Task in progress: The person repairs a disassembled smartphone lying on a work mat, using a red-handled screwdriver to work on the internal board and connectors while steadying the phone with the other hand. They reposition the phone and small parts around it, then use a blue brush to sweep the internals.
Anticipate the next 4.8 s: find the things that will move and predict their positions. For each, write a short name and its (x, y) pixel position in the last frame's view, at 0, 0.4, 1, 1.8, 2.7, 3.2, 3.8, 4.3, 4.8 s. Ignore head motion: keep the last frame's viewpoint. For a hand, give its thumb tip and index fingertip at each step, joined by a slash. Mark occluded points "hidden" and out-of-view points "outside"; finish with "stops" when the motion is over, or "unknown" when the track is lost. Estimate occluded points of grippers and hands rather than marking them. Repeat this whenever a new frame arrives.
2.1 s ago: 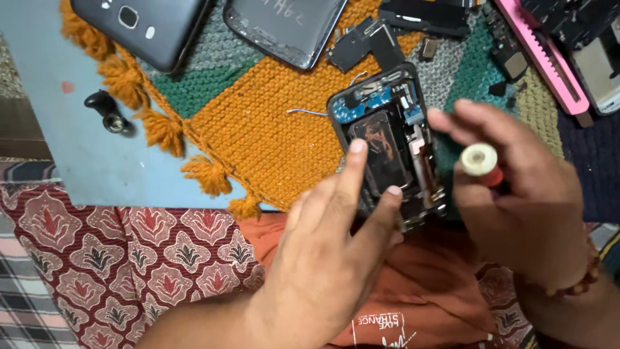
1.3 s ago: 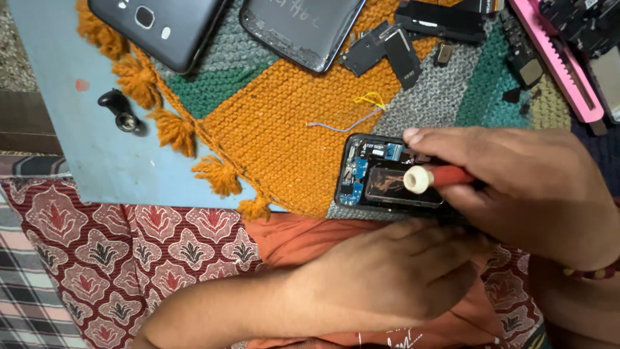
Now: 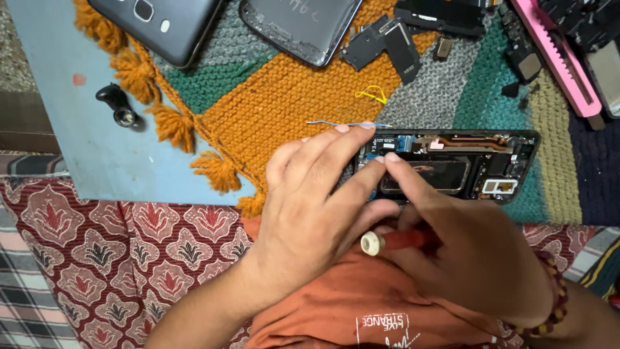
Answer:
opened black smartphone with blue circuit board: (446, 166) (450, 164) (447, 160) (446, 163) (452, 167) (447, 167) (437, 170) (422, 168) (420, 167)
red screwdriver with cream cap: (405, 239) (431, 234) (417, 230) (453, 157) (467, 138) (430, 141) (408, 144) (394, 142) (395, 139)
left hand: (391, 209)/(380, 162) (399, 210)/(383, 143) (402, 209)/(406, 138) (393, 222)/(391, 139) (421, 225)/(393, 123) (417, 224)/(391, 133) (404, 220)/(384, 137) (396, 209)/(371, 144) (401, 206)/(372, 139)
right hand: (388, 254)/(396, 161) (397, 240)/(421, 149) (388, 243)/(404, 154) (437, 148)/(438, 125) (459, 150)/(440, 117) (443, 148)/(427, 118) (417, 156)/(422, 121) (403, 159)/(420, 134) (405, 160)/(425, 135)

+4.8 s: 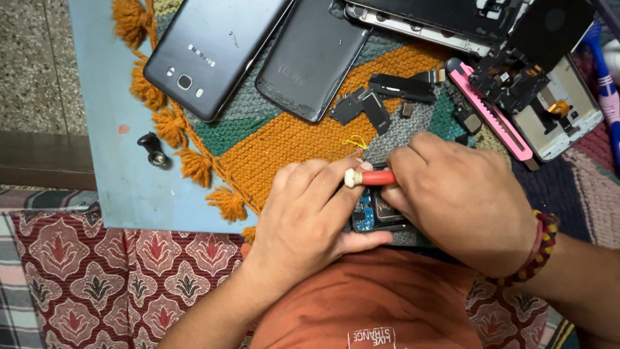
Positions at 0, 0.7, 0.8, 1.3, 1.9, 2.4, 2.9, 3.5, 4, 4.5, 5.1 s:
opened black smartphone with blue circuit board: (399, 202) (415, 198) (417, 197) (427, 190) (431, 188) (422, 195) (413, 201) (420, 197) (423, 197) (420, 199) (419, 186)
red screwdriver with cream cap: (378, 177) (396, 162) (398, 159) (410, 141) (424, 130) (402, 157) (390, 162) (402, 155) (407, 156) (406, 162) (418, 150)
left hand: (385, 237)/(357, 178) (394, 238)/(366, 163) (396, 237)/(367, 162) (409, 241)/(374, 157) (411, 240)/(372, 156) (407, 241)/(368, 163) (401, 242)/(366, 170) (405, 241)/(371, 159) (404, 242)/(373, 160) (402, 242)/(371, 163) (390, 231)/(371, 144)
right hand: (387, 196)/(403, 174) (399, 186)/(411, 162) (406, 182)/(413, 157) (418, 162)/(437, 149) (415, 157)/(426, 150) (413, 176)/(426, 156) (398, 177)/(416, 159) (408, 176)/(419, 155) (410, 178)/(416, 154) (409, 183)/(416, 163) (413, 172)/(417, 156)

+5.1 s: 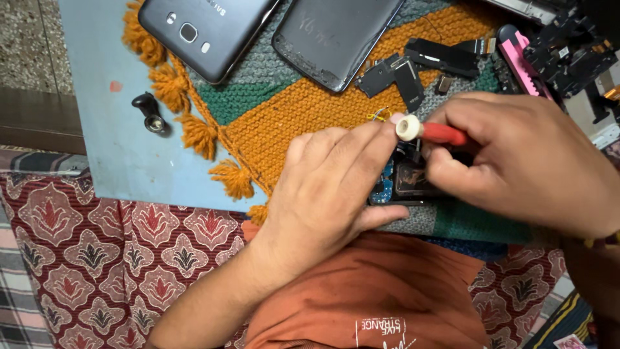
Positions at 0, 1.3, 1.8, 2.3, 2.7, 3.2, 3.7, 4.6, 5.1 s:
opened black smartphone with blue circuit board: (441, 173) (419, 169) (410, 172) (412, 172) (409, 171) (433, 173) (435, 169) (431, 171) (435, 178)
red screwdriver with cream cap: (440, 134) (437, 139) (420, 149) (414, 154) (411, 162) (399, 156) (404, 156) (426, 153) (425, 139)
right hand: (432, 157)/(437, 139) (404, 154)/(404, 129) (401, 162)/(392, 136) (400, 165)/(390, 126) (404, 169)/(398, 141) (392, 171)/(396, 147) (395, 174)/(398, 145) (411, 161)/(409, 138) (417, 158)/(433, 150)

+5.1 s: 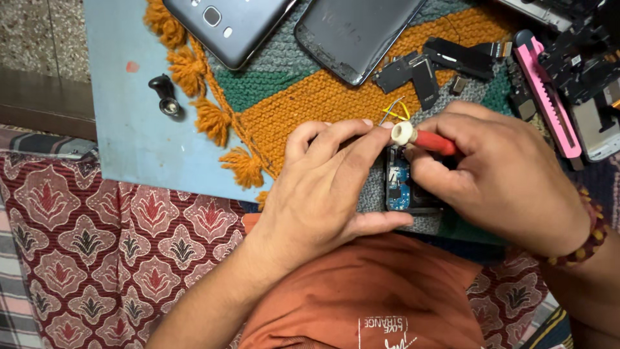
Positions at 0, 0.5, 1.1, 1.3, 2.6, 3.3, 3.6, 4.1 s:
opened black smartphone with blue circuit board: (441, 179) (458, 177) (461, 176) (449, 175) (463, 171) (439, 174) (426, 176) (433, 174)
red screwdriver with cream cap: (431, 142) (482, 113) (527, 141) (498, 191) (432, 198) (490, 208) (441, 186) (460, 164)
left hand: (410, 221)/(382, 125) (414, 225)/(379, 118) (400, 220)/(382, 117) (396, 222)/(388, 119) (396, 220)/(387, 117) (395, 221)/(385, 110) (395, 221)/(382, 107) (399, 221)/(382, 105)
right hand: (421, 160)/(438, 153) (446, 134)/(451, 113) (540, 121)/(512, 128) (450, 185)/(466, 177) (422, 208)/(428, 198) (450, 167)/(443, 156) (404, 157)/(401, 135) (417, 139)/(431, 127)

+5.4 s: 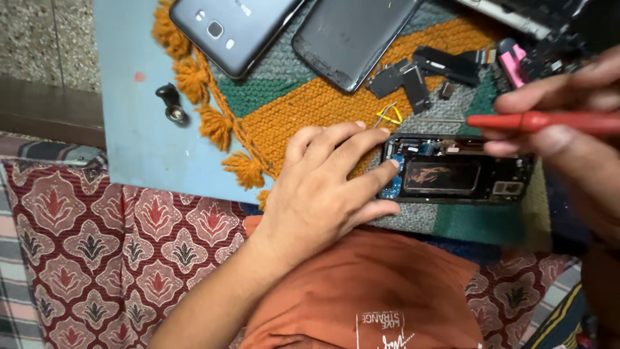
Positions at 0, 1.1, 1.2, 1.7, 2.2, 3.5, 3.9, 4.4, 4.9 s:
opened black smartphone with blue circuit board: (457, 169) (451, 170) (449, 170) (448, 170) (422, 172) (411, 168) (415, 168) (413, 165) (417, 168)
red screwdriver with cream cap: (533, 121) (447, 145) (446, 145) (442, 144) (419, 147) (428, 147) (421, 143) (435, 153) (436, 149)
right hand: (536, 125)/(566, 71) (437, 164)/(478, 148) (439, 165)/(479, 148) (438, 162)/(479, 151) (428, 182)/(450, 153) (463, 192)/(427, 158) (451, 186)/(446, 144) (456, 201)/(411, 151) (459, 198)/(417, 148)

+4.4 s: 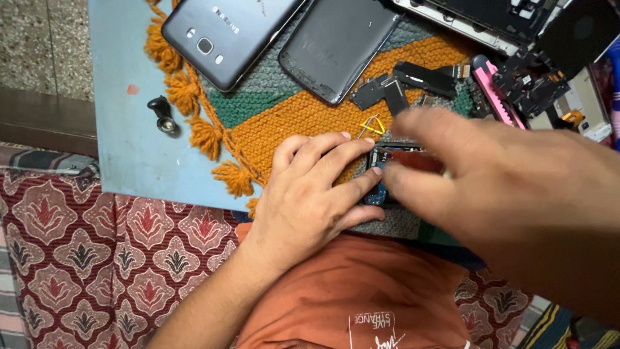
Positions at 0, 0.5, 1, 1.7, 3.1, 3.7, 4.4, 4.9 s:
opened black smartphone with blue circuit board: (395, 173) (399, 176) (399, 176) (433, 177) (433, 177) (426, 179) (416, 177) (414, 177)
red screwdriver with cream cap: (418, 161) (420, 157) (420, 157) (427, 173) (552, 199) (440, 174) stops
left hand: (377, 218)/(374, 172) (377, 219)/(374, 173) (377, 219)/(374, 173) (375, 192)/(352, 172) (365, 179)/(356, 148) (384, 219)/(369, 140) stops
right hand: (439, 207)/(396, 159) (442, 204)/(401, 157) (443, 197)/(402, 153) (456, 209)/(433, 181) (571, 183)/(547, 174) (401, 170)/(412, 149) (405, 159)/(419, 152) (399, 164)/(420, 150)

